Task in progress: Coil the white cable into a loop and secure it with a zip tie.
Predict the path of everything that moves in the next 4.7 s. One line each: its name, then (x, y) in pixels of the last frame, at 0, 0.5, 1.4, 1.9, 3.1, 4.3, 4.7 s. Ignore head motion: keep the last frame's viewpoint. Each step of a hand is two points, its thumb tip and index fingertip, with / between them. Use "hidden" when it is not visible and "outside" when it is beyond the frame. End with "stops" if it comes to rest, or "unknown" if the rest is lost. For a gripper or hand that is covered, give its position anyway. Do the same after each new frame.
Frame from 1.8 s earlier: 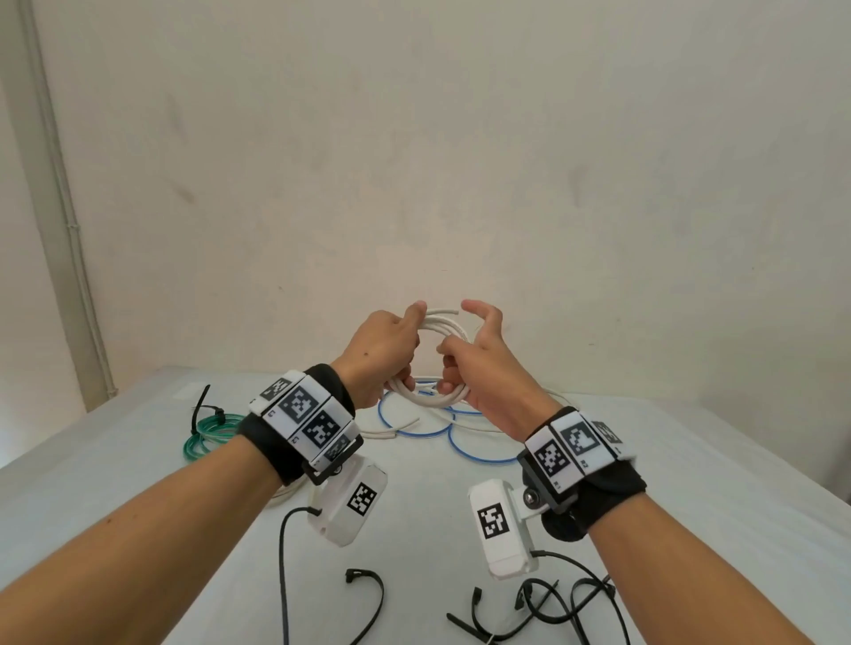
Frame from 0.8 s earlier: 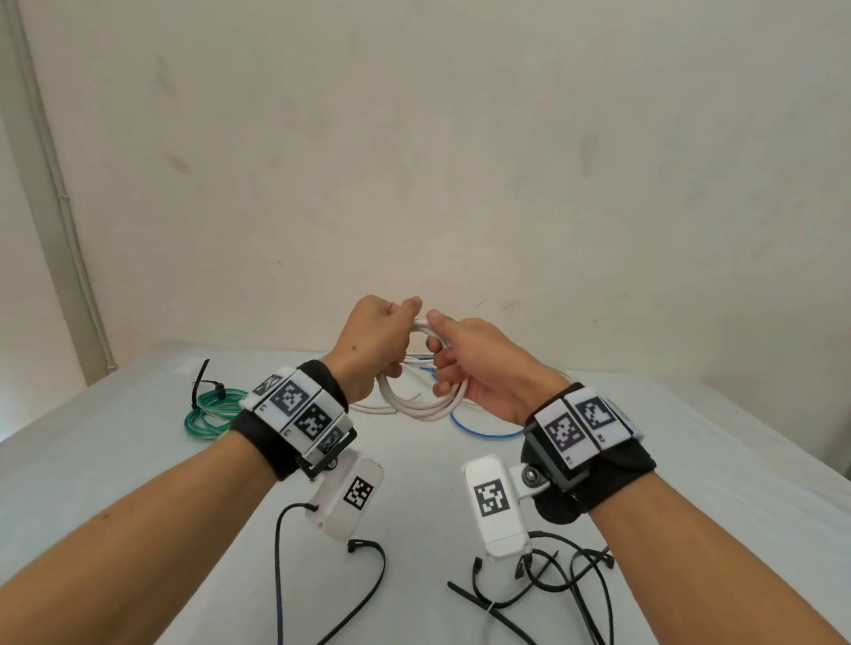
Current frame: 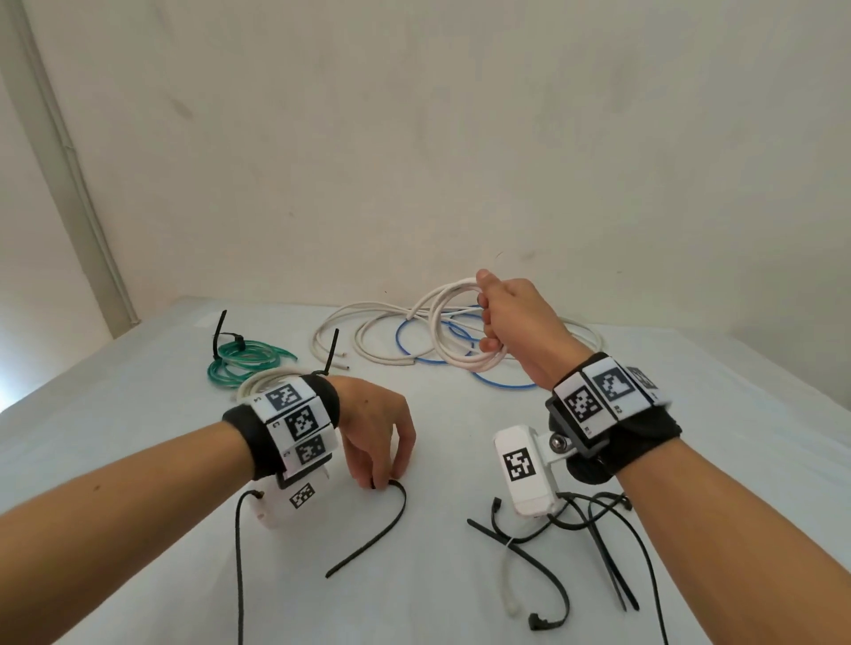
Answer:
white cable: (463, 323) (454, 338) (445, 328) (447, 349) (449, 346) (454, 353) (458, 354)
black zip tie: (386, 529) (418, 382) (426, 325) (426, 262) (446, 291) (443, 282) (449, 284)
left hand: (379, 486)/(391, 479) (387, 367)/(385, 372) (414, 314)/(402, 320) (433, 299)/(426, 320) (441, 308)/(450, 341) (435, 276)/(448, 266) (437, 278)/(449, 268)
right hand: (481, 269)/(482, 303) (465, 282)/(474, 314) (460, 271)/(467, 303) (457, 304)/(425, 299) (449, 282)/(438, 311) (447, 284)/(451, 317) (453, 284)/(457, 318)

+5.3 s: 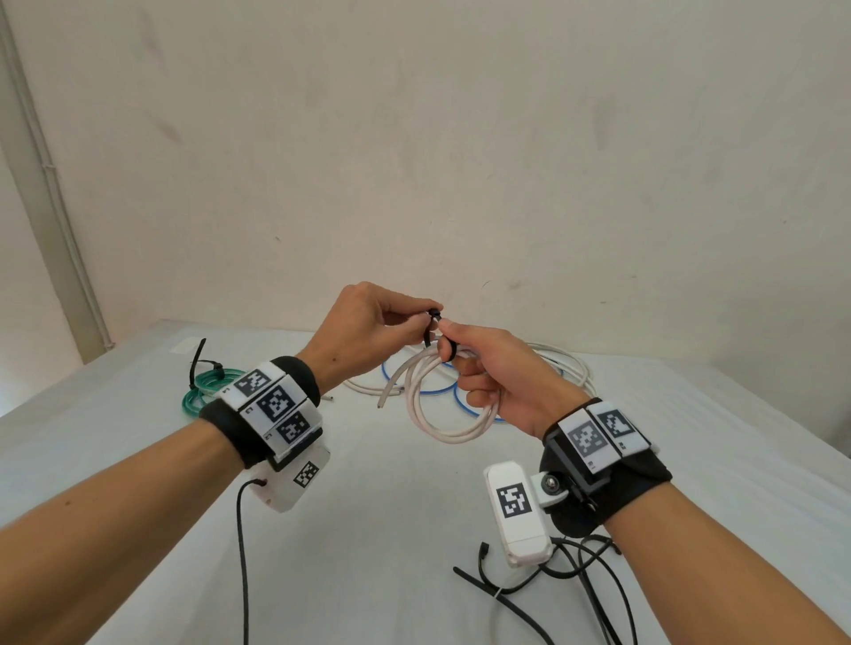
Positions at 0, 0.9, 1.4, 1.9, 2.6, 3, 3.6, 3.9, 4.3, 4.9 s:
white cable: (449, 395) (429, 373) (440, 374) (448, 371) (447, 366) (447, 366) (445, 370) (442, 375) (433, 364) (419, 373)
black zip tie: (436, 331) (417, 314) (415, 309) (437, 306) (425, 291) (432, 289) (432, 292) (423, 295) (421, 284) (436, 284)
left hand: (424, 316)/(435, 309) (401, 290)/(405, 303) (397, 263)/(399, 278) (445, 310)/(447, 305) (442, 308)/(451, 313) (438, 311)/(448, 307) (436, 302)/(441, 304) (424, 302)/(428, 313) (436, 308)/(441, 320) (434, 324)/(438, 332)
right hand: (442, 321)/(450, 355) (436, 313)/(431, 326) (444, 309)/(421, 326) (460, 307)/(435, 316) (462, 302)/(440, 318) (462, 299)/(444, 316) (460, 305)/(443, 325) (451, 309)/(437, 331) (459, 305)/(439, 321) (432, 305)/(431, 308)

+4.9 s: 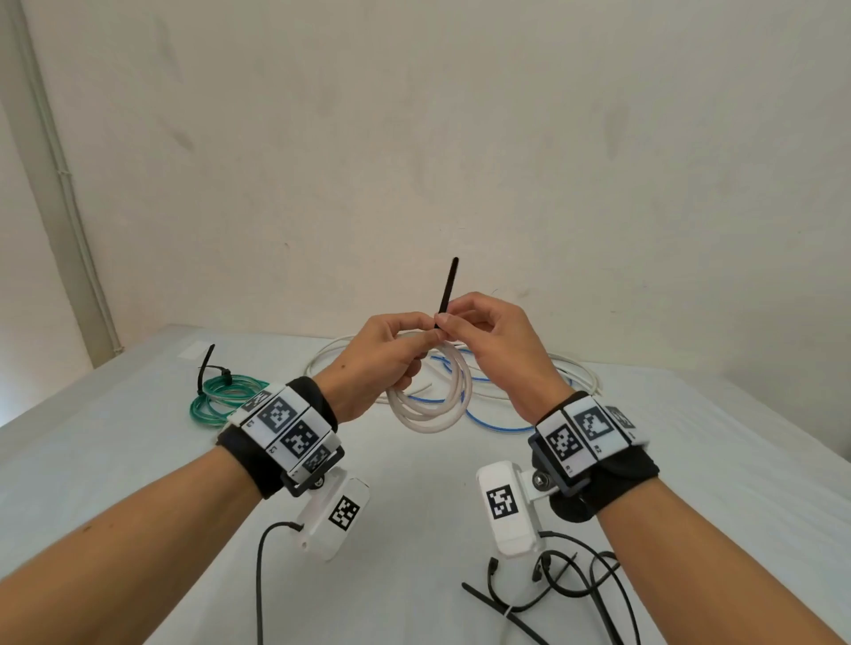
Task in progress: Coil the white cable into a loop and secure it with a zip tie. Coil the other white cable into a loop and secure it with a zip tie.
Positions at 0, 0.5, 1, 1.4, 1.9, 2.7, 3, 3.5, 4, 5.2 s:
white cable: (429, 384) (419, 390) (374, 359) (281, 385) (272, 430) (277, 412) stops
black zip tie: (447, 294) (448, 302) (373, 288) (299, 340) (282, 379) (293, 370) stops
white cable: hidden hidden hidden (350, 349) (350, 349) (404, 353) (428, 345) (435, 355) (425, 323) (459, 334)
left hand: (444, 334)/(448, 342) (434, 342)/(435, 341) (353, 341)/(353, 349) (259, 369)/(253, 387) (262, 391)/(234, 399) (391, 398)/(391, 399) (403, 363)/(398, 361) (417, 384)/(415, 389) (440, 324)/(442, 346) (434, 299)/(436, 314)
right hand: (442, 314)/(442, 318) (438, 321)/(440, 323) (410, 351)/(403, 367) (398, 379)/(392, 390) (429, 390)/(424, 402) (488, 341)/(479, 345) (483, 358)/(474, 365) (481, 383)/(476, 391) (460, 355)/(457, 355) (485, 313)/(466, 327)

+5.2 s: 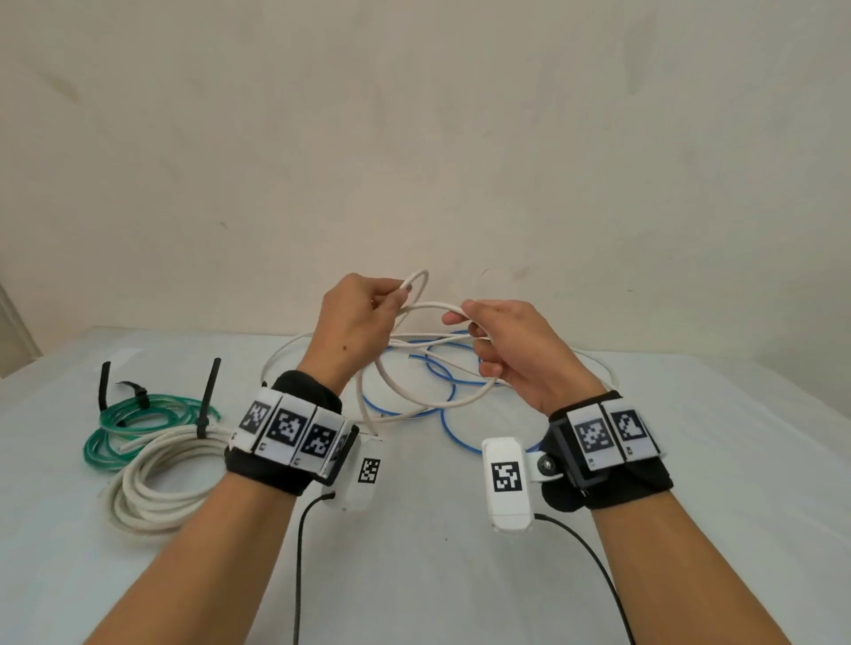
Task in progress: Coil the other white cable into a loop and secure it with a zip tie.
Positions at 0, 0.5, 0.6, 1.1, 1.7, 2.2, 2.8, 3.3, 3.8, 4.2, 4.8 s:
white cable: (428, 343) (415, 348) (409, 346) (419, 332) (416, 338) (411, 330) (433, 329) (405, 324) (387, 310) (405, 305) (419, 308)
left hand: (401, 289)/(406, 308) (429, 292)/(449, 298) (428, 291)/(446, 300) (398, 279)/(430, 300) (392, 304)/(423, 297) (390, 298)/(421, 288) (420, 296)/(438, 314) (373, 297)/(378, 308) (350, 293)/(357, 298) (371, 285)/(372, 296) (392, 282)/(395, 302)
right hand: (469, 304)/(445, 324) (442, 295)/(461, 278) (437, 297)/(457, 255) (481, 278)/(483, 289) (451, 295)/(447, 308) (451, 293)/(438, 309) (465, 284)/(453, 310) (438, 303)/(442, 309) (410, 362)/(413, 373) (432, 321)/(434, 324) (454, 333)/(436, 332)

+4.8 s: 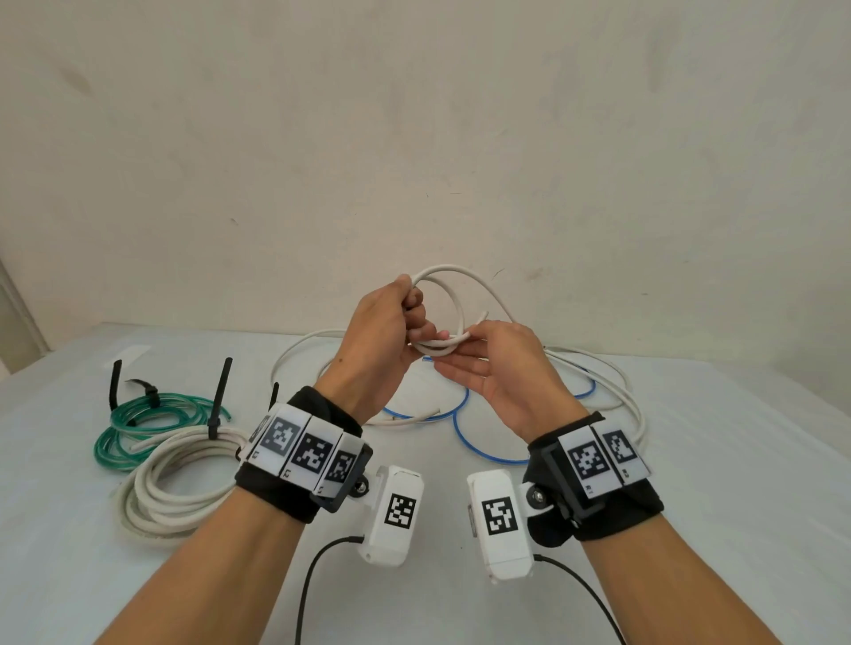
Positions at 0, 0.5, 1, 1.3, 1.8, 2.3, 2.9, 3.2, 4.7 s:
white cable: (441, 311) (421, 336) (418, 329) (421, 327) (438, 327) (419, 333) (440, 341) (436, 340) (438, 324)
left hand: (409, 283)/(412, 303) (410, 296)/(427, 317) (402, 291)/(422, 304) (411, 290)/(432, 301) (430, 289)/(448, 303) (399, 286)/(412, 312) (418, 302)/(424, 324) (409, 306)/(424, 318) (410, 297)/(431, 306)
right hand: (470, 336)/(452, 334) (447, 349)/(422, 354) (439, 328)/(428, 335) (433, 327)/(442, 328) (452, 337)/(447, 324) (468, 307)/(473, 316) (472, 291)/(460, 302) (470, 297)/(457, 312) (468, 306)/(457, 300)

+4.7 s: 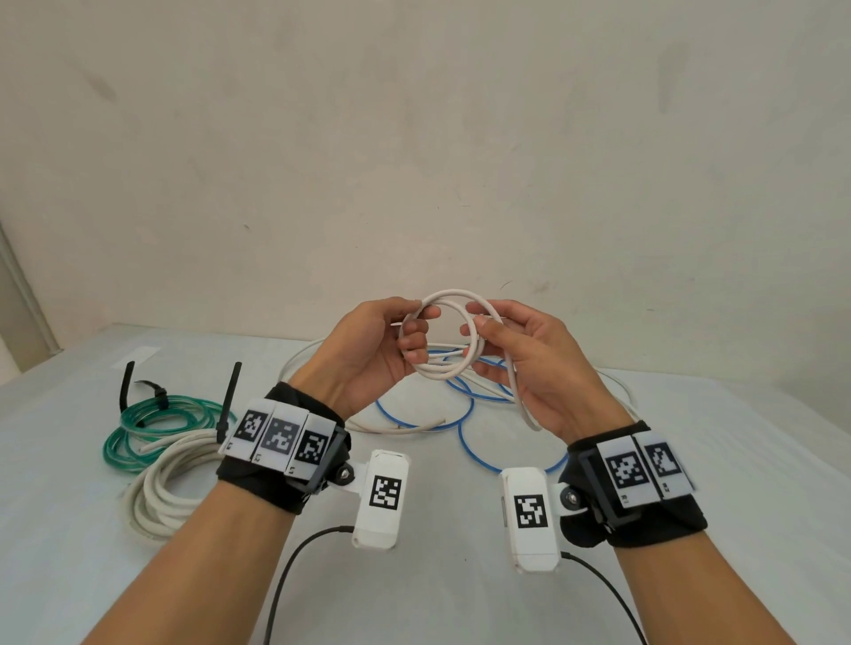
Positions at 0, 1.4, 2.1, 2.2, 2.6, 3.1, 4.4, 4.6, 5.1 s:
white cable: (447, 335) (428, 316) (425, 312) (430, 314) (424, 315) (422, 316) (430, 338) (424, 320) (395, 311)
left hand: (420, 308)/(440, 317) (395, 285)/(397, 301) (429, 282)/(430, 279) (442, 295)/(438, 286) (438, 297)/(435, 299) (431, 305)/(426, 297) (416, 278)/(409, 312) (396, 266)/(396, 298) (378, 253)/(404, 271)
right hand: (477, 318)/(467, 311) (481, 308)/(477, 320) (455, 361)/(433, 332) (451, 368)/(439, 334) (459, 363)/(431, 344) (453, 346)/(438, 340) (481, 314)/(459, 289) (473, 329)/(459, 292) (443, 355)/(431, 337)

